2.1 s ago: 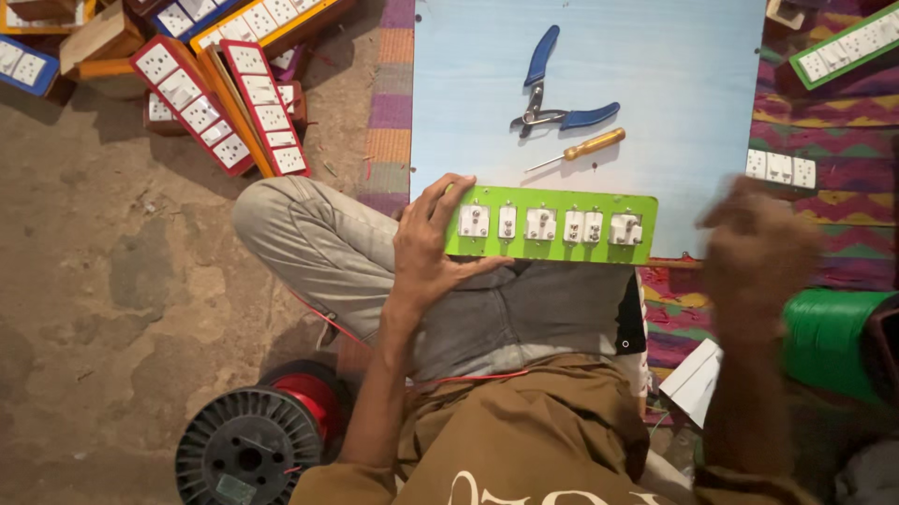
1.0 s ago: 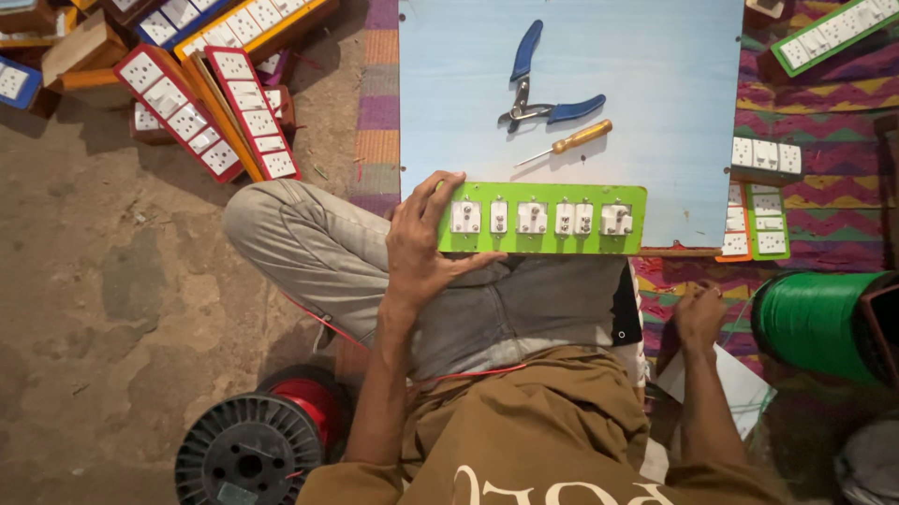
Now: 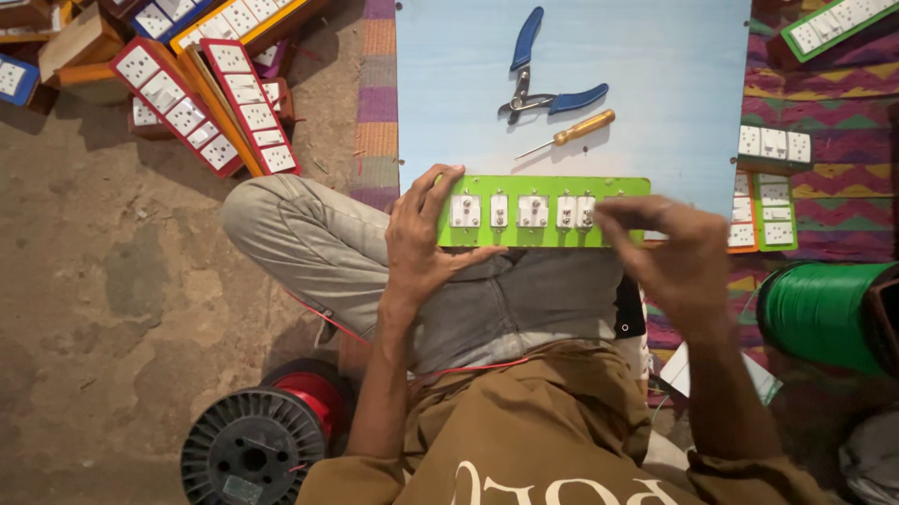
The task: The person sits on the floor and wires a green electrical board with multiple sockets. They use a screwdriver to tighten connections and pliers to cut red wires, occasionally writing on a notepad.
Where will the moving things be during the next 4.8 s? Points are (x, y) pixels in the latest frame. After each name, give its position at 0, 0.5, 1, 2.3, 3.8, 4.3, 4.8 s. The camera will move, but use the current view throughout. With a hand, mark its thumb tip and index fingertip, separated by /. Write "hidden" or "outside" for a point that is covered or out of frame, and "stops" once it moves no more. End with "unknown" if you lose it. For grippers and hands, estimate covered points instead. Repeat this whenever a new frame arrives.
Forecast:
blue-handled pliers: (537, 83) (537, 83) (537, 83) (537, 83) (537, 83) (537, 83) (554, 159)
red wire: (452, 370) (452, 370) (452, 370) (452, 370) (452, 370) (511, 356) (511, 320)
left hand: (502, 251)/(457, 167) (500, 252)/(456, 168) (499, 249)/(456, 167) (501, 247)/(460, 168) (512, 291)/(487, 265) (483, 368)/(487, 358) (493, 329)/(503, 320)
right hand: (602, 217)/(608, 202) (569, 219)/(575, 211) (566, 212)/(587, 214) (703, 266)/(710, 269) (553, 202)/(581, 222) unknown

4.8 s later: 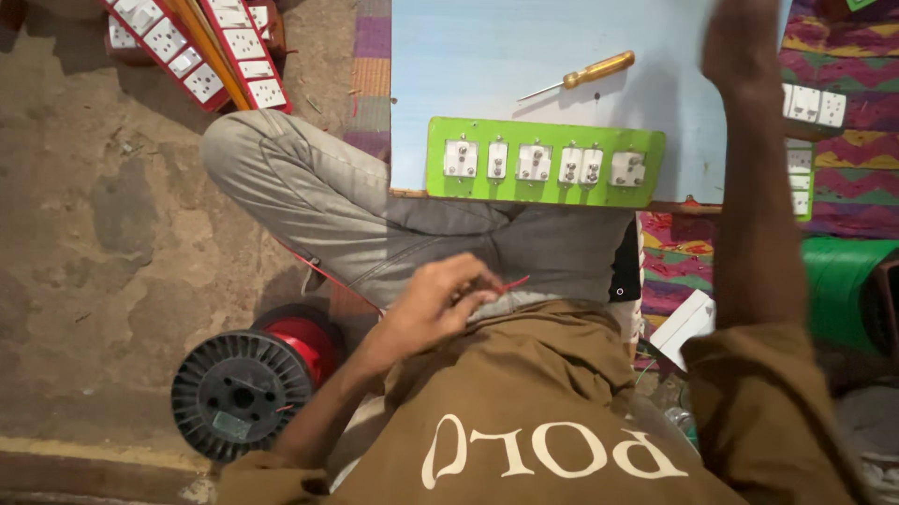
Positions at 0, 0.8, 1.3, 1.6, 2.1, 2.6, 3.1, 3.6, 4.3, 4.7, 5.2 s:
green socket board with exposed terminals: (544, 164) (544, 164) (544, 164) (544, 164) (544, 164) (544, 164) (544, 164) (544, 164) (544, 164) (516, 164) (475, 154)
blue-handled pliers: (563, 126) (584, 250) (577, 255) (604, 177) (560, 1) stops
red wire: (506, 286) (553, 212) (538, 221) (421, 297) (414, 275) (444, 255) (445, 273) (431, 280) (551, 253) (443, 278) hidden
white notepad: (685, 328) (685, 328) (685, 328) (685, 328) (685, 328) (685, 328) (685, 328) (685, 328) (685, 328) (685, 328) (712, 366)
left hand: (488, 294)/(499, 286) (549, 222)/(542, 203) (551, 222)/(503, 235) (518, 185)/(496, 212) (542, 186)/(550, 179) (592, 237)/(595, 225) (601, 263)/(579, 245) (558, 225)/(554, 231) (670, 223)/(688, 212) (578, 177)/(578, 160) (553, 166)/(535, 156)
right hand: (668, 10)/outside (563, 248)/(581, 215) (557, 280)/(544, 225) (574, 189)/(590, 122) (599, 189)/(562, 147) (718, 189)/(713, 204) (587, 223)/(613, 211) (624, 223)/(640, 194) (796, 198)/(803, 224) (716, 297)/(729, 272) (667, 350)/(721, 300)

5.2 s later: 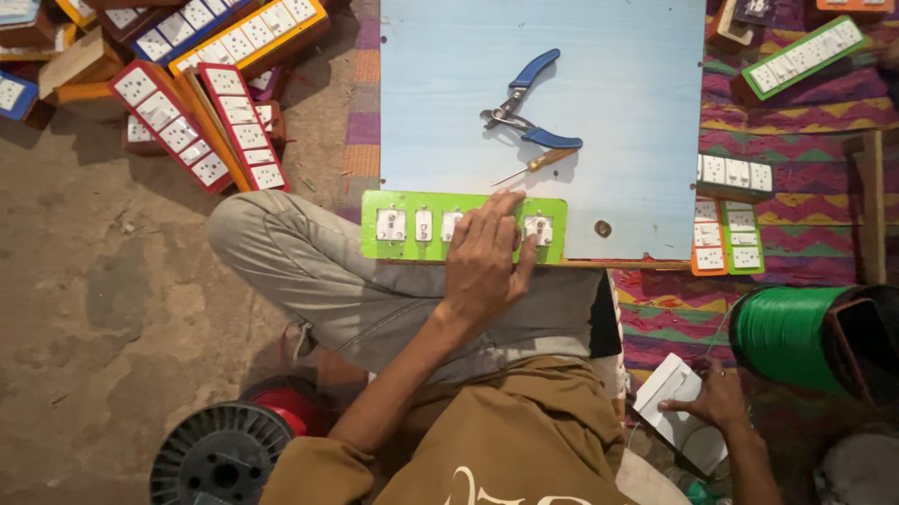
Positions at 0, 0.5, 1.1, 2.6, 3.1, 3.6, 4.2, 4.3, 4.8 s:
green socket board with exposed terminals: (464, 227) (467, 227) (470, 245) stops
red wire: hidden hidden (425, 301) (469, 238) (450, 240) (446, 242) (457, 270) (458, 268) (458, 261)
white notepad: (684, 412) (685, 420) (687, 159) (694, 150) (695, 185) (683, 171) (648, 143) (649, 138) (655, 130)
yellow-orange pen: hidden hidden hidden hidden hidden (639, 156) (719, 135) (719, 139) (681, 175)
left hand: (533, 237)/(516, 228) (536, 233)/(517, 231) (574, 185)/(551, 116) (581, 145)/(596, 110) (568, 126)/(553, 129) (550, 108)/(534, 116) (585, 112)/(560, 104) (582, 111)/(579, 97) (600, 151)/(602, 90)
right hand: (656, 405)/(701, 353) (654, 396)/(667, 380) (711, 152)/(765, 112) (678, 125)/(689, 112) (663, 162)/(671, 154) (687, 158)/(683, 156) (661, 150)/(654, 144) (659, 150)/(654, 144) (634, 152)/(649, 154)

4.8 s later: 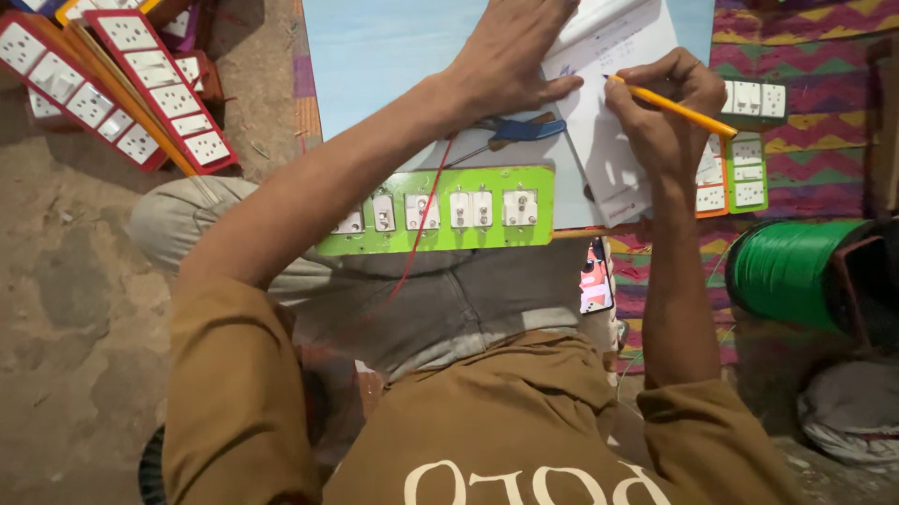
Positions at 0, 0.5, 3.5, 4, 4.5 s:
yellow-orange pen: (673, 107) (680, 103) (711, 66) (673, 94) (673, 97)
left hand: (577, 81)/(577, 1) (577, 84)/(561, 32) unknown
right hand: (617, 80)/(635, 82) (620, 73)/(637, 73) (646, 57)/(661, 45) (615, 72)/(627, 71) (614, 71)/(627, 73)

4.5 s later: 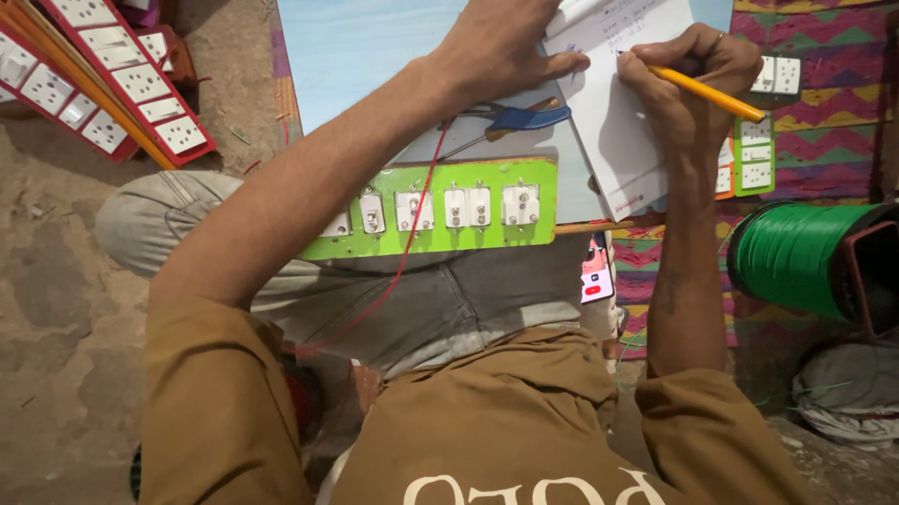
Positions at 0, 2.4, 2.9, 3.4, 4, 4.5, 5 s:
white notepad: (621, 63) hidden (624, 59) (623, 50) (613, 0) outside outside
yellow-orange pen: (695, 87) (705, 85) (704, 80) (714, 77) (709, 82) (702, 88) (698, 91)
right hand: (631, 57)/(645, 59) (645, 48)/(666, 53) (646, 35)/(665, 44) (655, 35)/(681, 46) (650, 43)/(675, 45) (647, 44)/(669, 49) (642, 44)/(664, 51)

